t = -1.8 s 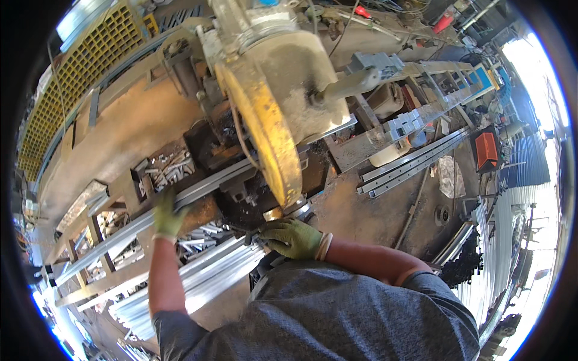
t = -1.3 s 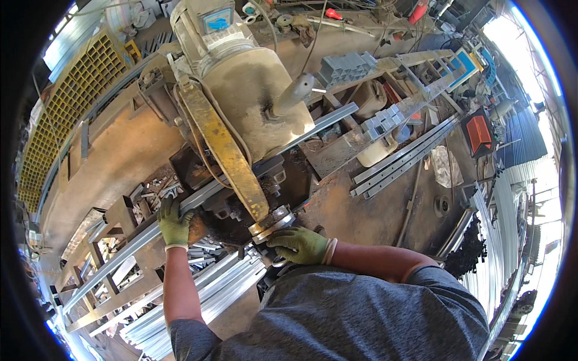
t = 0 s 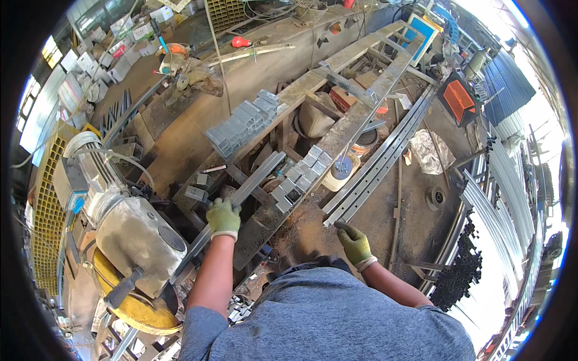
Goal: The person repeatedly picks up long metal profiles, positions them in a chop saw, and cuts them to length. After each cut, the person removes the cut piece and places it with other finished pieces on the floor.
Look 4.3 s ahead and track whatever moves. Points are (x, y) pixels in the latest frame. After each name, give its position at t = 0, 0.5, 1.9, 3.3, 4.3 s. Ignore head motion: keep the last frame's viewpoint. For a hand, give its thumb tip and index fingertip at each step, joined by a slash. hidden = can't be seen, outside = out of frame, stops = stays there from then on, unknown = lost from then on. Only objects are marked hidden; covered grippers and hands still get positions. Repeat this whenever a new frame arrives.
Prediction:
long galvanized metal profile: (197, 246) (220, 216) (230, 207) (186, 254) (187, 253)
left hand: (238, 209)/(229, 203) (283, 158)/(274, 152) (261, 186)/(252, 175) (222, 334)/(238, 329) (234, 331)/(242, 326)
right hand: (338, 230)/(335, 223) (346, 156)/(344, 143) (346, 164)/(343, 146) (227, 215)/(216, 204) (228, 214)/(218, 204)

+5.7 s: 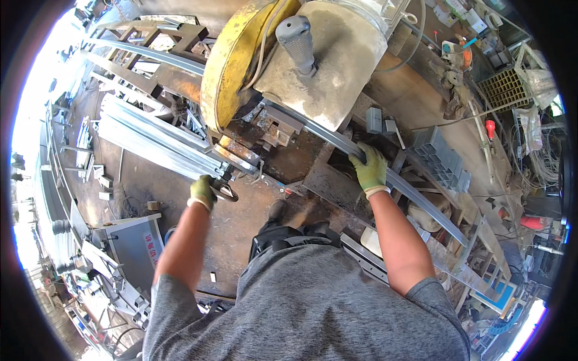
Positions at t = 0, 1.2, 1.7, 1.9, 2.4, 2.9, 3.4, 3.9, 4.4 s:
long galvanized metal profile: (312, 126) (322, 132) (320, 133) (319, 132) (327, 136) (326, 136) (334, 141) (328, 138) (329, 137)
black vise handwheel: (222, 190) (214, 189) (216, 190) (214, 190) (209, 190) (207, 191) (210, 195) (202, 195) (199, 194)
left hand: (210, 175)/(212, 175) (193, 165)/(202, 178) (211, 178)/(207, 185) (193, 167)/(204, 182) (202, 178)/(201, 181) (197, 171)/(194, 179) (212, 184)/(210, 188) (195, 181)/(192, 185) (202, 181)/(202, 184)

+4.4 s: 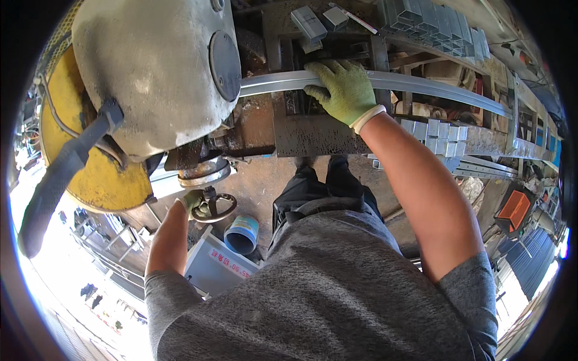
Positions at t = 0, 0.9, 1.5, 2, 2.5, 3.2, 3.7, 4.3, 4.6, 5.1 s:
long galvanized metal profile: (271, 83) (255, 83) (250, 83) (261, 80) (255, 83) (258, 83) (265, 81) (259, 82) (266, 82) (267, 79)
black vise handwheel: (213, 208) (223, 199) (222, 199) (220, 195) (210, 194) (213, 191) (214, 190) (210, 195) (214, 190) (219, 194)
left hand: (208, 194)/(210, 198) (194, 183)/(193, 177) (193, 186)/(190, 179) (189, 190)/(183, 187) (184, 193)/(179, 191) (191, 198)/(182, 192) (197, 198)/(188, 190) (181, 198)/(177, 194) (191, 197)/(183, 193) (192, 199)/(185, 194)
right hand: (307, 88)/(309, 64) (315, 82)/(315, 59) (315, 82)/(316, 59) (312, 83)/(313, 59) (309, 89)/(303, 61) (318, 88)/(307, 62) (321, 87)/(309, 60) (313, 87)/(304, 62) (321, 87)/(311, 63) (324, 82)/(312, 58)

